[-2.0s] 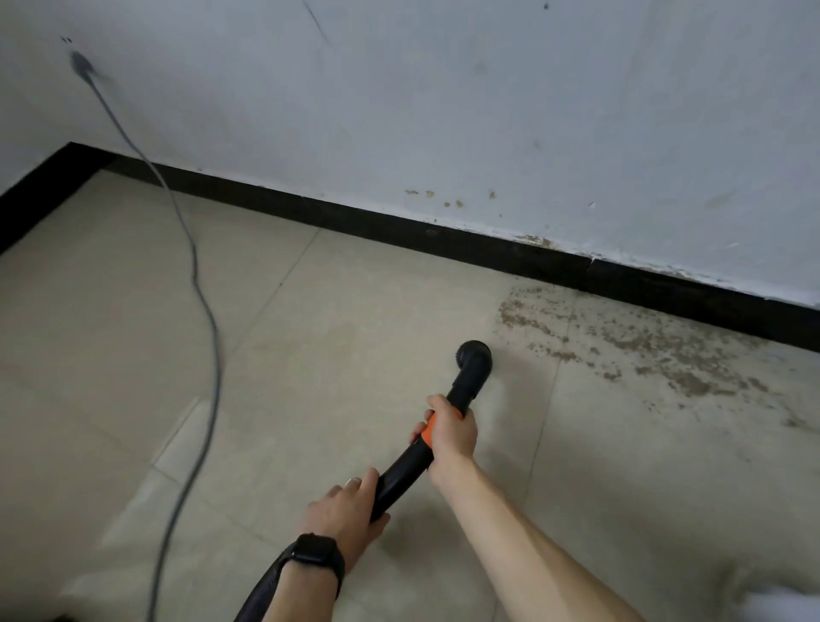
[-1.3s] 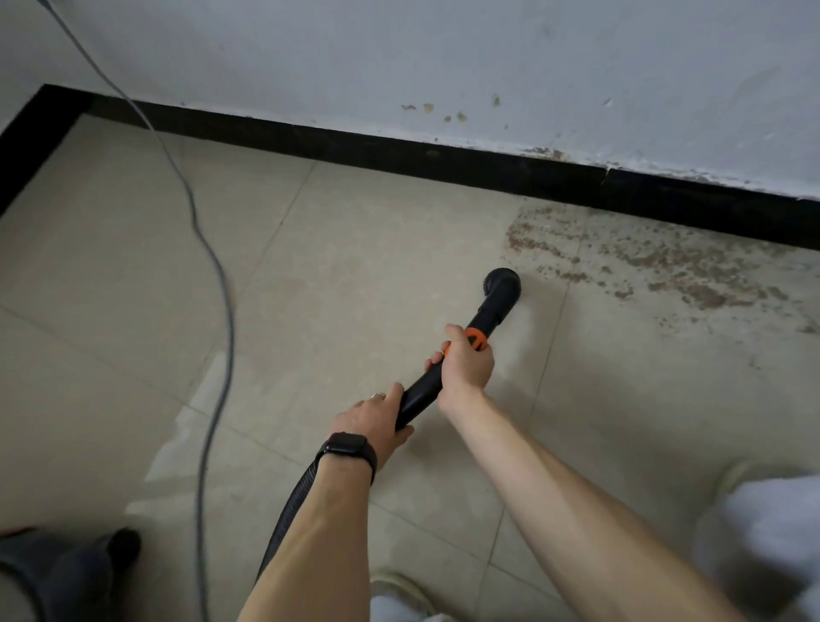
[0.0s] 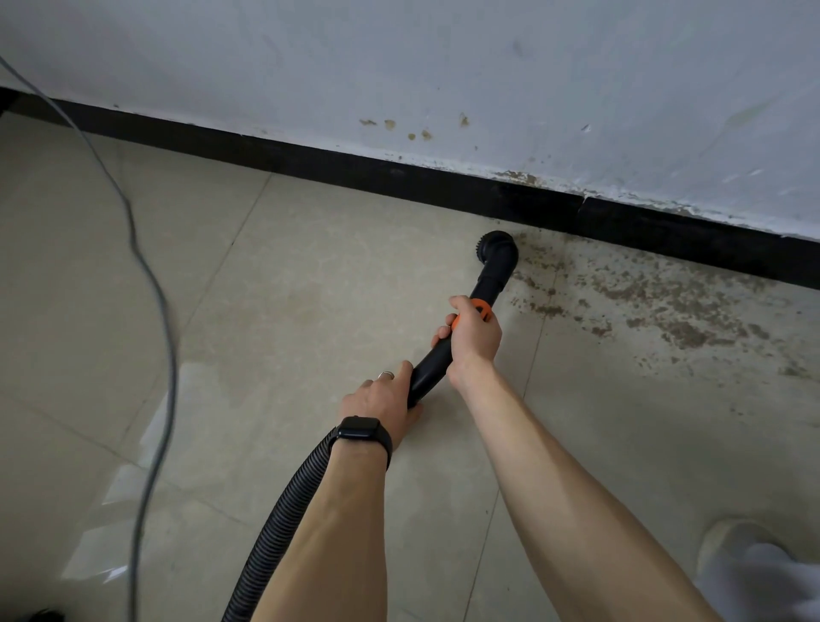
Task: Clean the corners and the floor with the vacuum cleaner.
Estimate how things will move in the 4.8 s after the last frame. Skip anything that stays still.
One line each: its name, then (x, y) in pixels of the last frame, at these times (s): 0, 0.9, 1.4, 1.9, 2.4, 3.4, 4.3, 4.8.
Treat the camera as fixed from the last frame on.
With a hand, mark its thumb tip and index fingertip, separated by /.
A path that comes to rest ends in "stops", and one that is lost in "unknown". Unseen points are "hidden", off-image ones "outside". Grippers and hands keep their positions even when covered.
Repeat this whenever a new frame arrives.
black vacuum hose with brush nozzle: (438, 359) (414, 321) (416, 399) (436, 440) (447, 414) (496, 349) (433, 325) (420, 431)
left hand: (419, 395)/(403, 377) (405, 361)/(388, 357) (397, 442)/(372, 428) (411, 481)/(390, 458) (427, 447)/(404, 432) (468, 378)/(455, 370) (421, 363)/(401, 357) (406, 463)/(381, 446)
right hand: (445, 306)/(454, 310) (420, 268)/(434, 273) (423, 350)/(442, 346) (448, 383)/(460, 387) (449, 363)/(458, 373) (492, 300)/(501, 310) (429, 274)/(441, 281) (440, 370)/(449, 384)

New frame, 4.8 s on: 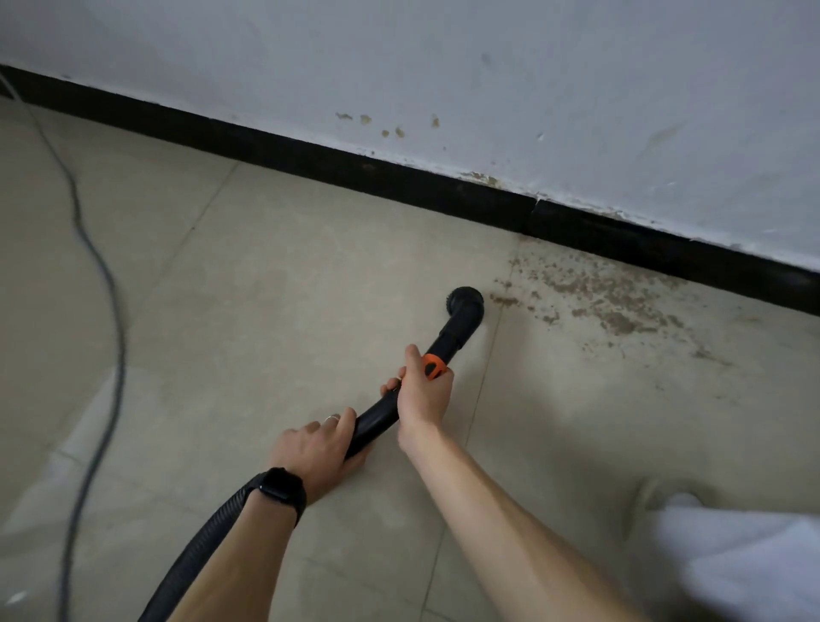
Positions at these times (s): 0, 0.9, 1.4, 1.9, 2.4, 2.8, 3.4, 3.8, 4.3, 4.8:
black vacuum hose with brush nozzle: (387, 409) (420, 400) (438, 378) (458, 348) (449, 328) (426, 324) (418, 443) (438, 420) (451, 399) (467, 375)
left hand: (373, 440)/(348, 426) (406, 425)/(380, 412) (423, 404)/(397, 392) (446, 370)/(421, 359) (443, 350)/(415, 346) (420, 348)/(396, 350) (381, 489)/(366, 464) (420, 452)/(394, 438) (437, 425)/(408, 415) (451, 403)/(423, 391)
right hand: (408, 351)/(416, 365) (449, 340)/(452, 357) (463, 318)/(465, 334) (479, 288)/(478, 305) (473, 271)/(478, 285) (439, 268)/(453, 278) (448, 389)/(454, 400) (461, 366)/(470, 379) (474, 344)/(481, 356) (485, 322)/(492, 334)

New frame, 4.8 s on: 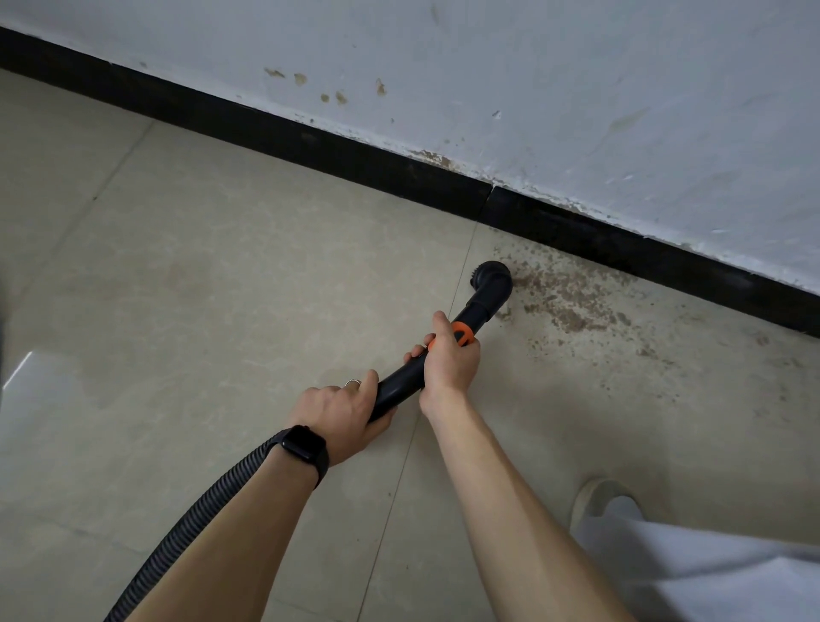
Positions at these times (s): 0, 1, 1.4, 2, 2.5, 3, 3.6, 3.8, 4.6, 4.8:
black vacuum hose with brush nozzle: (411, 376) (429, 327) (374, 313) (381, 438) (438, 490) (475, 462) (410, 460) (419, 448) (461, 391) (465, 378)
left hand: (394, 406)/(363, 395) (412, 356)/(385, 345) (367, 340)/(336, 341) (359, 476)/(333, 455) (407, 538)/(388, 501) (450, 500)/(429, 470) (388, 499)/(364, 476) (397, 483)/(371, 464) (442, 419)/(414, 405) (448, 405)/(417, 395)
right hand: (433, 318)/(441, 331) (440, 276)/(445, 288) (385, 257)/(397, 267) (405, 374)/(413, 387) (468, 419)/(469, 439) (501, 396)/(504, 414) (444, 392)/(449, 407) (448, 381)/(449, 396) (480, 332)/(483, 351) (483, 321)/(485, 338)

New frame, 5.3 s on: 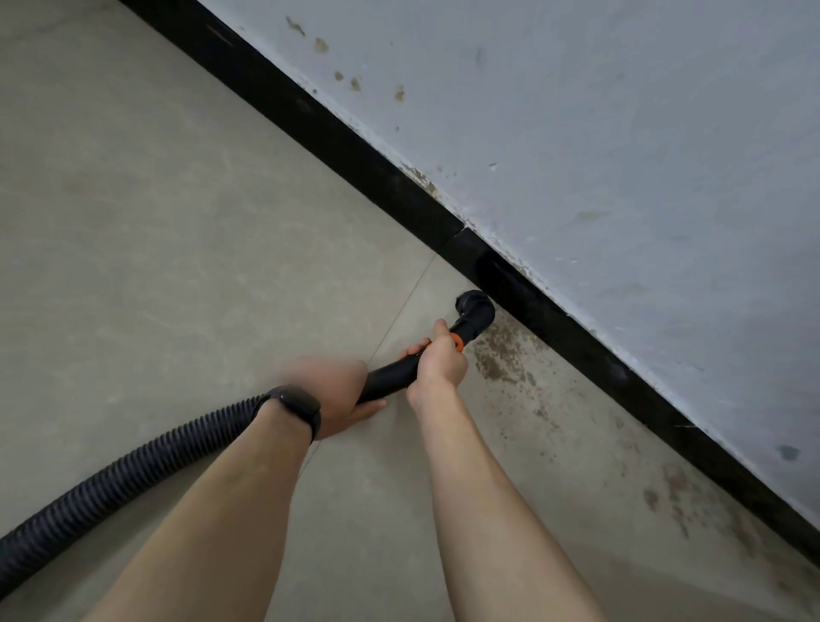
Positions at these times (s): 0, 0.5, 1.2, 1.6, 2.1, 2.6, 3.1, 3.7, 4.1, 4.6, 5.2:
black vacuum hose with brush nozzle: (404, 372) (412, 359) (356, 450) (368, 452) (404, 436) (414, 412) (421, 390) (388, 390) (364, 453) (414, 546) (480, 529)
left hand: (387, 396)/(353, 379) (398, 379)/(361, 367) (338, 485)/(303, 458) (355, 485)/(321, 454) (392, 462)/(360, 442) (408, 437)/(376, 415) (417, 412)/(384, 394) (385, 418)/(350, 402) (347, 481)/(316, 451) (391, 572)/(371, 526) (456, 550)/(431, 507)
right hand: (432, 324)/(427, 339) (436, 313)/(432, 326) (406, 391)/(398, 407) (422, 393)/(412, 409) (449, 377)/(442, 396) (462, 356)/(453, 373) (469, 336)/(458, 352) (438, 332)/(435, 349) (425, 401)/(416, 419) (475, 506)/(464, 521) (521, 488)/(515, 504)

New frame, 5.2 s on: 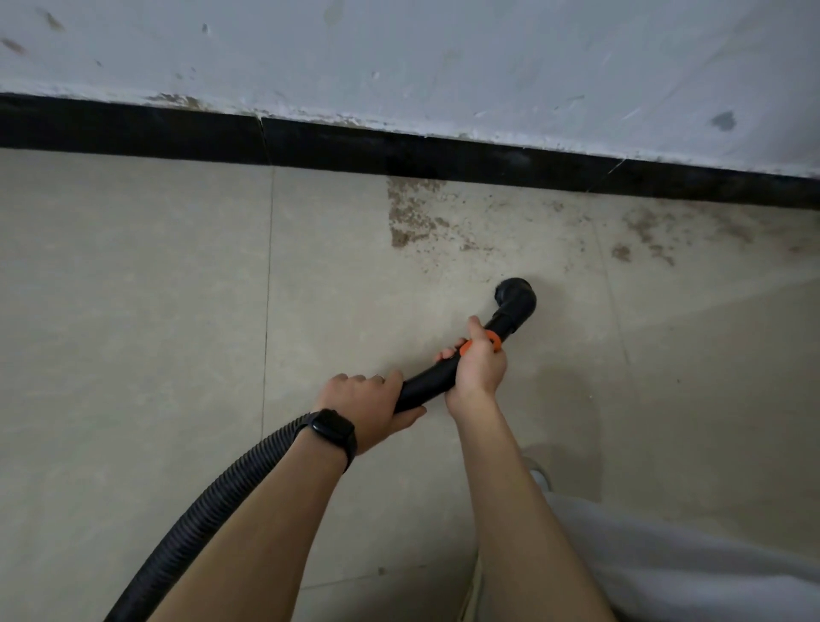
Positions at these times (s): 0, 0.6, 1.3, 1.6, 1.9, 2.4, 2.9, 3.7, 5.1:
black vacuum hose with brush nozzle: (441, 376) (370, 383) (338, 362) (340, 345) (341, 332) (351, 304) (357, 283) (349, 316) (391, 358)
left hand: (423, 404)/(390, 386) (356, 412)/(321, 397) (329, 393)/(291, 384) (330, 375)/(295, 365) (334, 359)/(297, 351) (344, 330)/(309, 328) (348, 311)/(312, 311) (343, 354)/(314, 353) (381, 391)/(358, 363)
right hand: (462, 322)/(464, 337) (394, 320)/(398, 339) (354, 300)/(359, 317) (353, 285)/(356, 302) (355, 271)/(356, 288) (361, 247)/(363, 264) (363, 228)/(363, 245) (350, 247)/(370, 273) (397, 303)/(407, 308)

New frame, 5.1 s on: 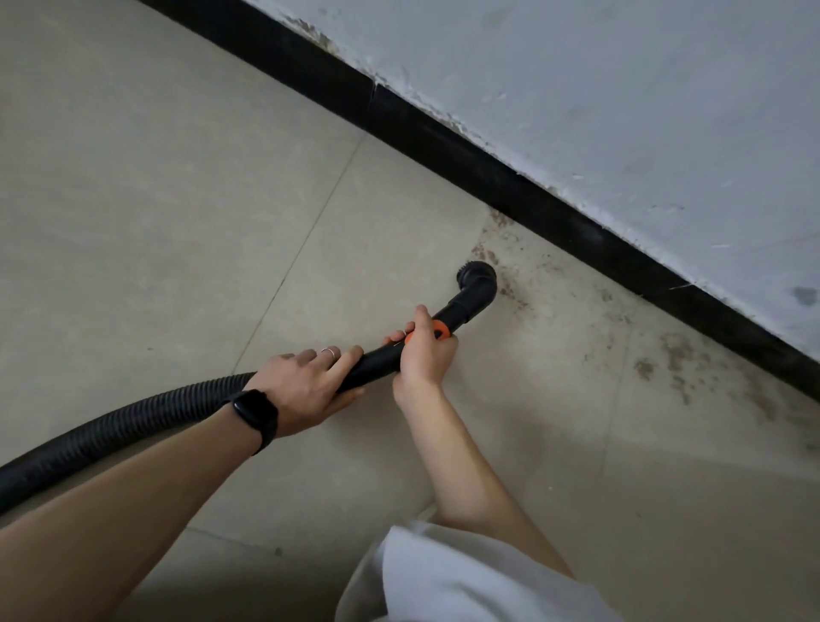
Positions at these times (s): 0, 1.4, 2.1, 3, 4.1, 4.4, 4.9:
black vacuum hose with brush nozzle: (384, 360) (418, 297) (414, 280) (407, 386) (428, 350) (435, 335) (445, 316)
left hand: (361, 387)/(353, 350) (395, 319)/(388, 286) (396, 304)/(382, 281) (383, 409)/(376, 376) (406, 372)/(396, 340) (412, 361)/(403, 326) (425, 339)/(417, 307)
right hand: (416, 312)/(422, 321) (441, 255)/(440, 269) (433, 238)/(436, 249) (444, 338)/(444, 352) (458, 302)/(455, 317) (461, 290)/(458, 305) (471, 273)/(467, 289)

